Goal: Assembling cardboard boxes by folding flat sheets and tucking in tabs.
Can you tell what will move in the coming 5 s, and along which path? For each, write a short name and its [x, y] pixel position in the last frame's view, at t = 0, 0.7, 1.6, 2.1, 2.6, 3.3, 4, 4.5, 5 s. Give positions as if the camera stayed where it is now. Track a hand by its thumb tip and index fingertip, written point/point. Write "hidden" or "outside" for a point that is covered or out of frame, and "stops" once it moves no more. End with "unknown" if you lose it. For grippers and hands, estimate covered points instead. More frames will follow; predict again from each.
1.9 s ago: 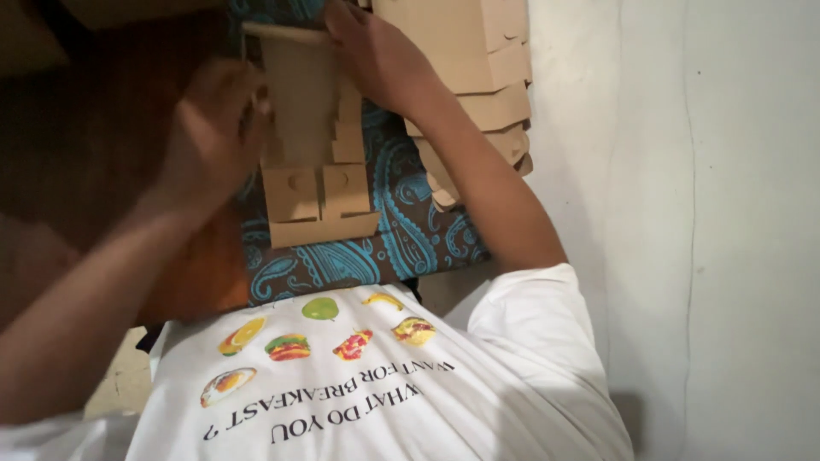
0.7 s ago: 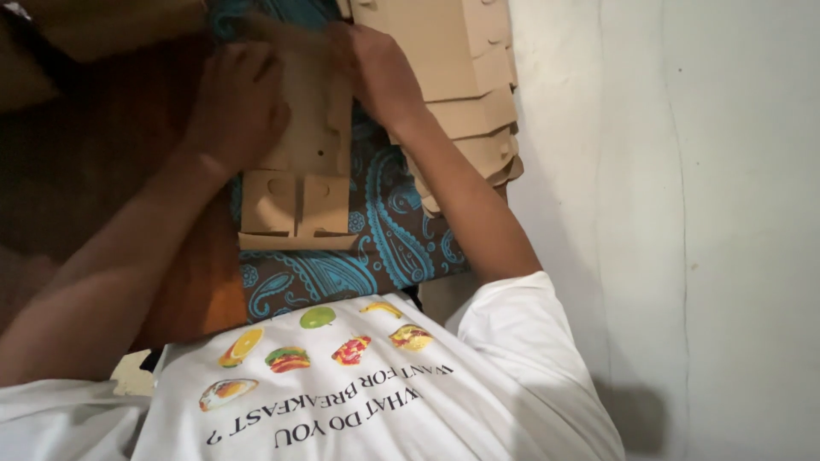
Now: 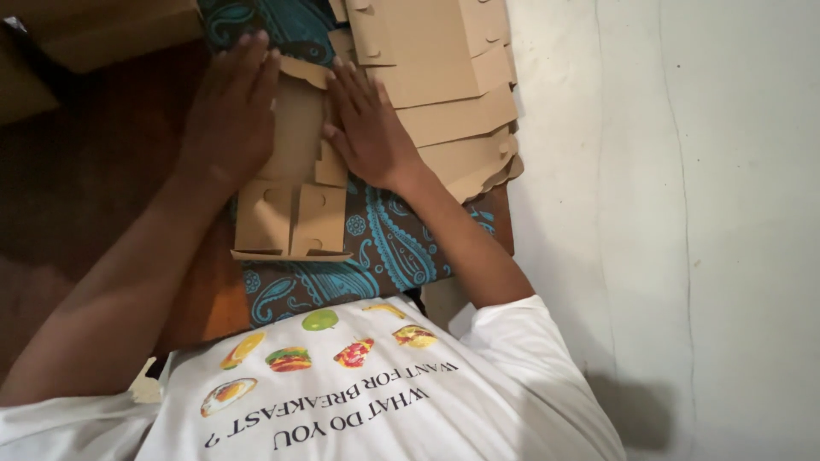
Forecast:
brown cardboard box: [295, 160] [299, 155] [300, 168] [301, 164] [298, 164] [297, 149] [290, 91] [291, 87] [291, 79]
left hand: [266, 99]/[273, 53] [283, 109]/[276, 68] [272, 108]/[277, 82] [274, 110]/[280, 83] [262, 108]/[258, 76] [284, 124]/[263, 119] [257, 102]/[248, 80] [307, 149]/[323, 117] [337, 187]/[355, 172]
right hand: [325, 123]/[328, 73] [361, 103]/[347, 90] [346, 116]/[341, 94] [345, 124]/[340, 99] [364, 111]/[350, 96] [351, 175]/[333, 141] [360, 122]/[354, 96] [341, 169]/[341, 131] [370, 135]/[337, 109]

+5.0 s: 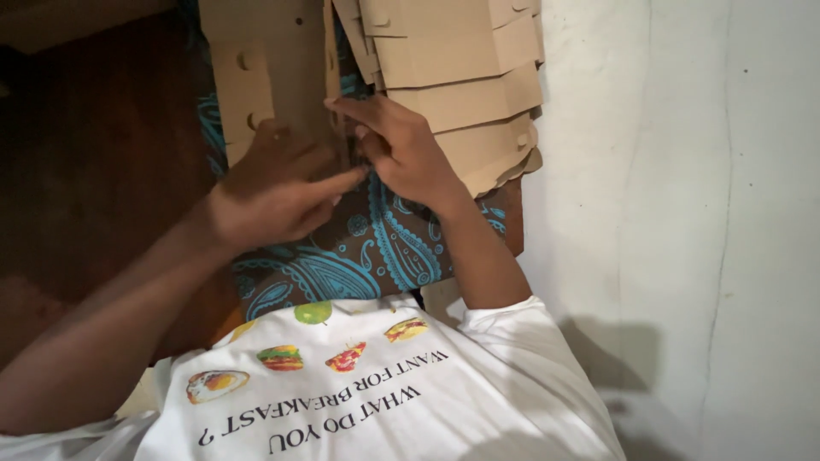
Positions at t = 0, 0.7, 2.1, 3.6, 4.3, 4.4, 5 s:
brown cardboard box: [279, 64] [269, 41] [270, 21] [264, 18] [265, 20] [267, 19] [277, 19]
left hand: [333, 189]/[354, 172] [338, 167]/[342, 145] [343, 155]/[341, 130] [232, 141]/[208, 130] [224, 145]/[209, 132] [225, 147]/[208, 134] [233, 147]/[216, 135]
right hand: [371, 131]/[334, 103] [342, 137]/[343, 96] [338, 136]/[340, 88] unknown

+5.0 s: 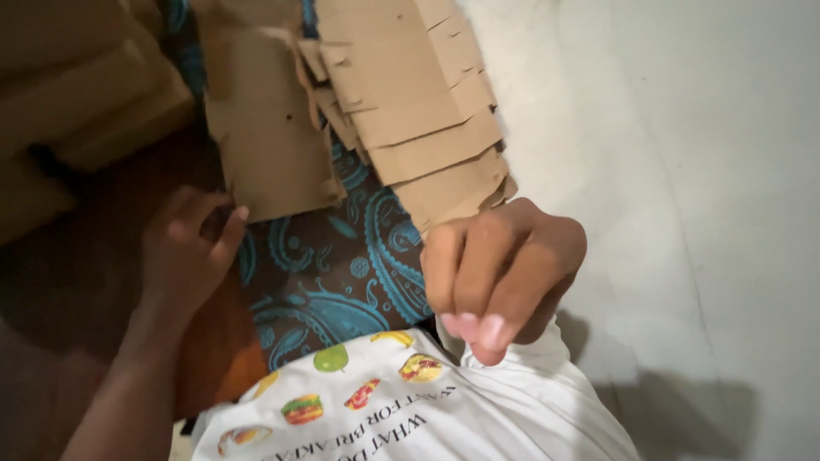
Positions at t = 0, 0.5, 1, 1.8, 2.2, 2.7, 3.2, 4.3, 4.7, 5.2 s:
brown cardboard box: [266, 109] [258, 113] [260, 127] [265, 121] [269, 122] [266, 123] [290, 129] [274, 124] [276, 121] [290, 134]
left hand: [242, 212]/[228, 204] [219, 183]/[209, 190] [202, 181]/[198, 187] [223, 194]/[207, 193] [227, 203]/[229, 196] [221, 172]/[207, 180] [313, 89]/[315, 101] [325, 147]/[331, 131] [334, 146]/[336, 137] [251, 144]/[240, 136]
right hand: [474, 350]/[484, 329] [252, 223]/[247, 203] [269, 220]/[219, 222] [271, 203]/[235, 192] [267, 207]/[236, 196] [336, 153]/[328, 150] [353, 133]/[342, 114] [344, 135]/[340, 122] [346, 135]/[343, 125] [354, 142]/[346, 114]

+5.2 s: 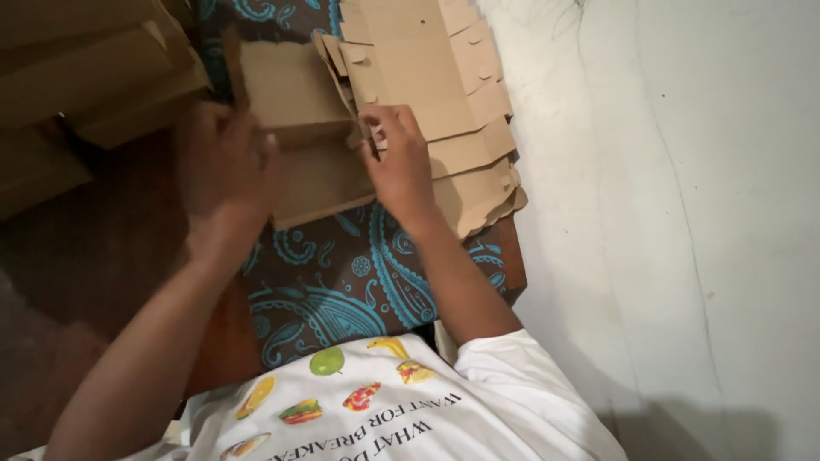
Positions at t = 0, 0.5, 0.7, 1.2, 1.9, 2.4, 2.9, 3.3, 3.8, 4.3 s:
left hand: [265, 137]/[256, 130] [229, 149]/[219, 152] [221, 157]/[217, 153] [216, 149]/[215, 147] [229, 160]/[235, 156] [231, 172]/[224, 153] [237, 171]/[232, 172] [240, 163]/[233, 157] [246, 153]/[236, 148] [247, 165]/[235, 157]
right hand: [366, 144]/[360, 116] [241, 210]/[227, 173] [251, 197]/[257, 177] [247, 182]/[250, 171] [235, 194]/[242, 158] [232, 161]/[243, 148] [270, 139]/[255, 126] [267, 166]/[260, 147] [267, 167]/[267, 156] [268, 167]/[267, 157]

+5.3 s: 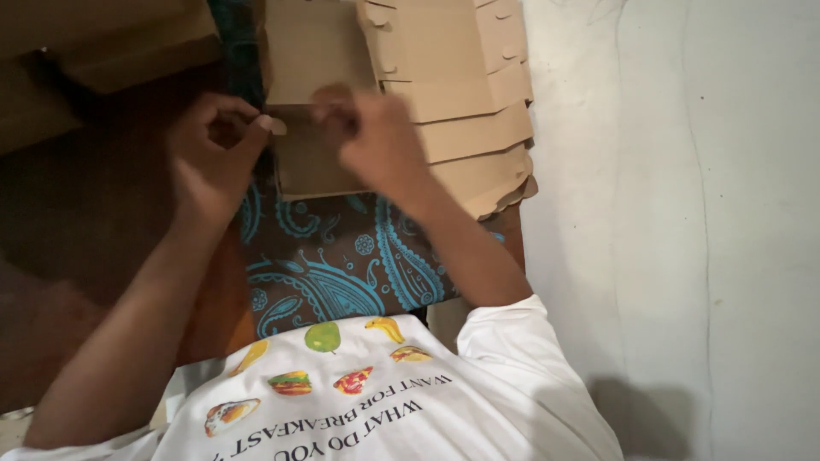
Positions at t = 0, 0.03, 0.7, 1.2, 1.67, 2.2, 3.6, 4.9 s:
brown cardboard box: [318, 100] [320, 100] [324, 120] [328, 122] [322, 119] [323, 118] [333, 134] [341, 125]
left hand: [268, 119]/[259, 117] [271, 121]/[261, 119] [362, 22]/[346, 14] [406, 30]/[408, 45] [396, 80]/[392, 69] [416, 55]/[398, 55] [397, 69]/[399, 82] [359, 87]/[356, 88]
right hand: [334, 107]/[321, 90] [350, 95]/[338, 82] [382, 93]/[379, 70] [417, 64]/[419, 27] [418, 65]/[417, 43] [414, 69]/[423, 49] [415, 71]/[406, 75] [420, 72]/[417, 78]

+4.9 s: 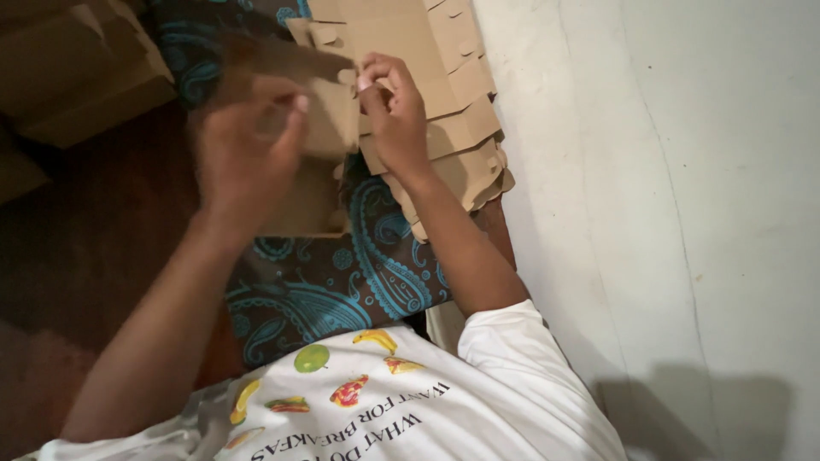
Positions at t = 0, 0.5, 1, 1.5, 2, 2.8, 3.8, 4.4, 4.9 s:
left hand: [299, 104]/[299, 105] [242, 101]/[218, 93] [209, 63]/[213, 57] [214, 67]/[212, 55] [254, 94]/[236, 50] [226, 73]/[226, 70] [234, 66]/[229, 83] [235, 64]/[226, 81] [238, 68]/[231, 77]
right hand: [362, 81]/[361, 87] [355, 77]/[361, 84] [346, 79]/[341, 71] [237, 108]/[233, 75] [247, 73]/[256, 54] [252, 92]/[241, 79] [247, 96]/[248, 95] [253, 87]/[253, 74] [258, 92]/[252, 76]

